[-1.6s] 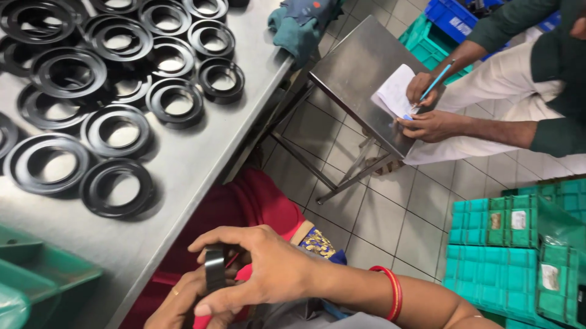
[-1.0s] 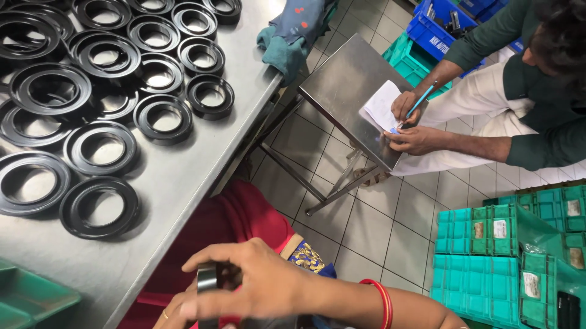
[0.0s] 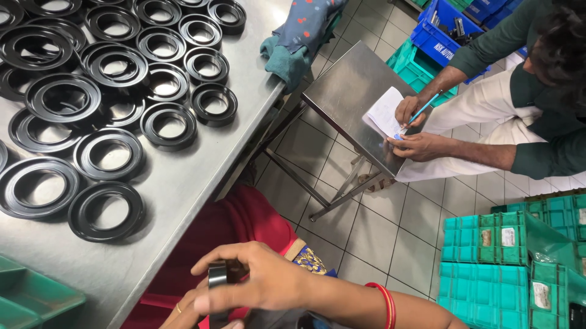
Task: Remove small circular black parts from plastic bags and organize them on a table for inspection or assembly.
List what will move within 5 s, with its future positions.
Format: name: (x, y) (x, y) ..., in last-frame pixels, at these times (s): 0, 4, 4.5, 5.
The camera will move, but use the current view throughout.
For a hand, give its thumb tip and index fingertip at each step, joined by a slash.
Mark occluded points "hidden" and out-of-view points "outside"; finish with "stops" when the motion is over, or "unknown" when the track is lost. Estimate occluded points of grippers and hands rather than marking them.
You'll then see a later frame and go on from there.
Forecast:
black circular ring part: (218, 289) (217, 285) (219, 291) (220, 302)
right hand: (206, 306)/(195, 278) (206, 308)/(193, 277) (205, 289)/(193, 285) (209, 275)/(191, 289)

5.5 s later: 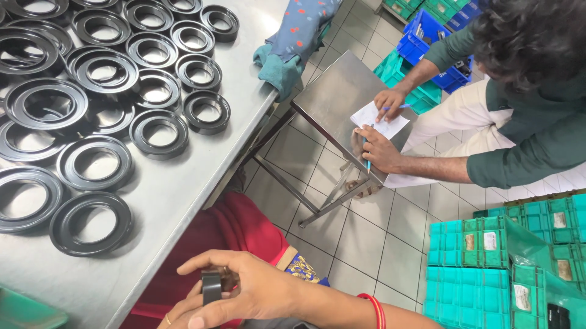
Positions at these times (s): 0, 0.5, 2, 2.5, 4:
black circular ring part: (212, 288) (208, 290) (214, 308) (206, 305) outside
left hand: (199, 306)/(216, 291) (209, 311)/(215, 295) (232, 328)/(228, 306) (225, 322)/(220, 306) (110, 323)/(185, 284)
right hand: (199, 317)/(183, 278) (196, 320)/(182, 284) (202, 284)/(186, 277) (202, 269)/(188, 275) outside/(159, 320)

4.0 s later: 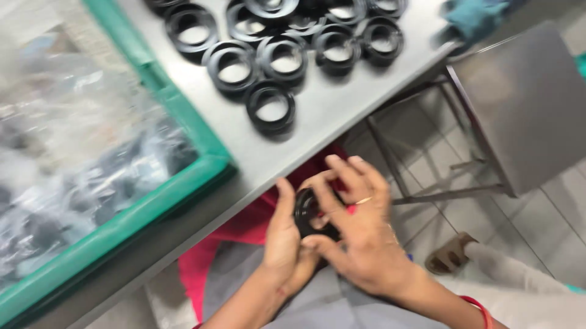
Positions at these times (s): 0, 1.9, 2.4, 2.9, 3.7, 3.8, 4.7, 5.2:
black circular ring part: (317, 216) outside outside outside stops
black circular ring part: outside outside outside outside (287, 117) (285, 118) (301, 168) (317, 182)
right hand: (305, 243)/(314, 184) (454, 19)/(455, 13) outside outside (333, 181)/(328, 158) (336, 184)/(328, 159) (327, 182)/(313, 157) (334, 198)/(317, 161)

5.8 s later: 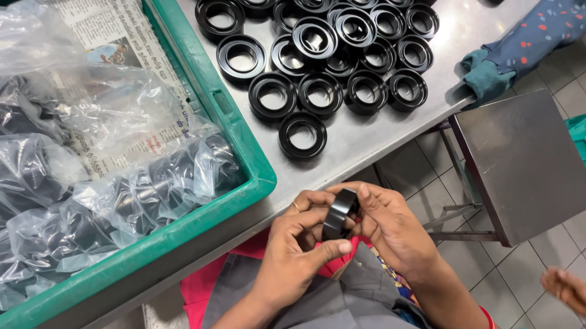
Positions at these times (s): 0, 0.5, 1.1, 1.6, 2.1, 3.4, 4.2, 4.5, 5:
black circular ring part: (340, 216) (353, 192) (325, 203) (390, 114) (410, 91) (459, 18) (464, 10) stops
left hand: (351, 251)/(350, 231) (321, 196)/(344, 184) (291, 174)/(330, 165) (336, 197)/(332, 163) (340, 220)/(336, 167) (328, 189)/(325, 189) (322, 228)/(319, 183) (321, 239)/(323, 186) (322, 242)/(323, 191)
right hand: (363, 186)/(331, 193) (352, 197)/(352, 187) (321, 235)/(330, 205) (383, 133)/(387, 120) (407, 103)/(410, 92) (450, 20)/(466, 20) (386, 87)/(397, 74) (384, 90)/(393, 81) (382, 93)/(392, 83)

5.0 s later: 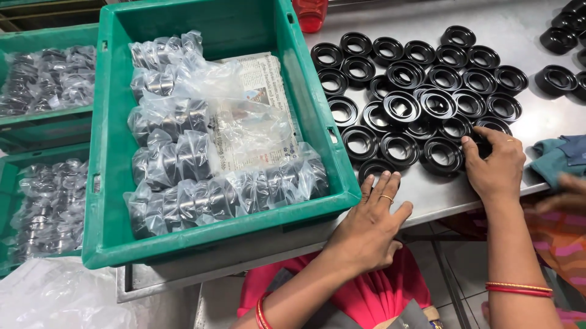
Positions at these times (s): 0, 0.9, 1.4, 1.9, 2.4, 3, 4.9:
left hand: (395, 248)/(405, 205) (395, 246)/(408, 204) (394, 243)/(406, 201) (393, 236)/(404, 193) (392, 237)/(403, 195) (392, 244)/(400, 197) unknown
right hand: (466, 139)/(476, 132) (468, 141)/(479, 131) (466, 140)/(477, 130) (455, 160)/(463, 154) (464, 173)/(473, 158) (463, 172)/(474, 165) unknown

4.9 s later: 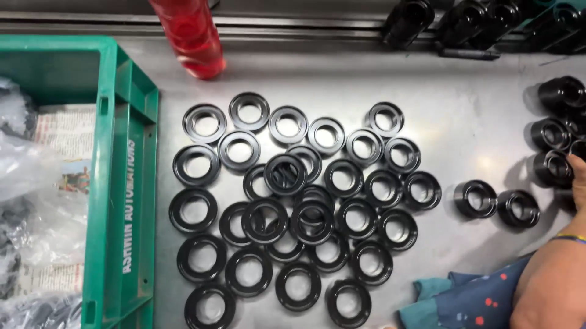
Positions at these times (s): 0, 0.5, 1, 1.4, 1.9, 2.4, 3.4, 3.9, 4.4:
black circular ring part: (312, 221) (312, 221) (312, 221) (312, 221) (312, 221) (333, 245) (319, 279) (343, 301) (337, 301)

